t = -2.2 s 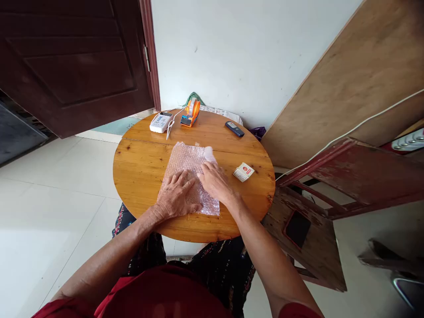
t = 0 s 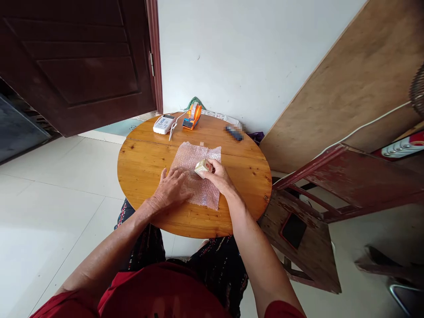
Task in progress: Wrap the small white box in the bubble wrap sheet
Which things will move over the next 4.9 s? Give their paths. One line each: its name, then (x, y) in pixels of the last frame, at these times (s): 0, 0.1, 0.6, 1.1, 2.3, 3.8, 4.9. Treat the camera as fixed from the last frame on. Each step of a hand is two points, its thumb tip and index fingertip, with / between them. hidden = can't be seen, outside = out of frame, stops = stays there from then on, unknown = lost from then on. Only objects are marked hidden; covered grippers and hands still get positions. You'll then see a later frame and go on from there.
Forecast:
pinkish bubble wrap sheet: (195, 175) (196, 175) (196, 176) (195, 175) (198, 162) stops
left hand: (191, 193)/(191, 175) (189, 194)/(188, 173) (190, 195)/(189, 173) (180, 198)/(183, 198) (195, 171)/(195, 165) (196, 169)/(194, 167) (183, 171)/(182, 173)
right hand: (200, 172)/(202, 164) (199, 175)/(200, 165) (198, 179)/(197, 169) (197, 179)/(197, 169) (205, 168)/(206, 171) (195, 174)/(194, 174) (196, 175)/(191, 175)

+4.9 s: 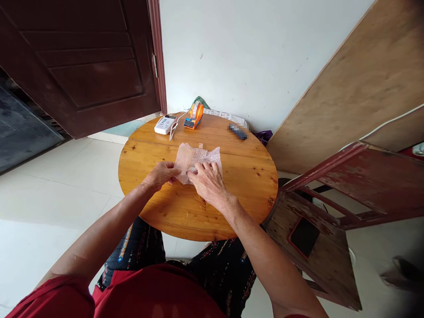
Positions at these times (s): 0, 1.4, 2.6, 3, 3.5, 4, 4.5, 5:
left hand: (182, 171)/(181, 173) (197, 181)/(198, 176) (196, 177)/(194, 166) (196, 178)/(194, 164) (196, 179)/(200, 164) (195, 179)/(196, 155) (196, 180)/(199, 158) (196, 178)/(201, 170)
right hand: (195, 176)/(190, 176) (209, 172)/(215, 160) (203, 181)/(199, 158) (212, 162)/(205, 153) (205, 166)/(199, 160) (206, 161)/(194, 160) (199, 162)/(194, 164) (206, 158)/(208, 155)

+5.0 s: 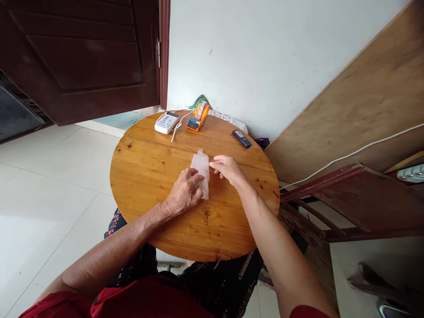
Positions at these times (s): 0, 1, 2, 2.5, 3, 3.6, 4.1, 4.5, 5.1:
pinkish bubble wrap sheet: (201, 174) (202, 170) (199, 192) (198, 187) (197, 180) (198, 182) (198, 182) (197, 182) (193, 180)
left hand: (198, 187)/(204, 178) (197, 188)/(204, 181) (191, 195)/(197, 183) (196, 183)/(191, 187) (197, 184)/(193, 164) (197, 181)/(191, 162) (197, 182)/(192, 163) (196, 180)/(192, 163) (192, 187)/(192, 169)
right hand: (208, 164)/(211, 160) (206, 166)/(208, 163) (204, 199)/(202, 199) (200, 188)/(200, 182) (201, 173)/(199, 168) (203, 168)/(200, 166) (199, 167)/(200, 164) (202, 166)/(204, 159) (202, 170)/(197, 162)

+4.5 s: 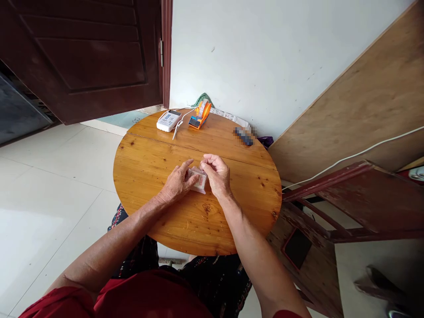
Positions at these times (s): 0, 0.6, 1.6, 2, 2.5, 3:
left hand: (196, 176)/(193, 160) (192, 184)/(192, 166) (189, 184)/(195, 176) (189, 184)/(195, 178) (191, 185)/(195, 179) (182, 174)/(184, 172)
right hand: (202, 163)/(204, 156) (202, 167)/(197, 159) (206, 172)/(197, 162) (206, 171)/(198, 168) (206, 170)/(200, 170) (212, 168)/(208, 166)

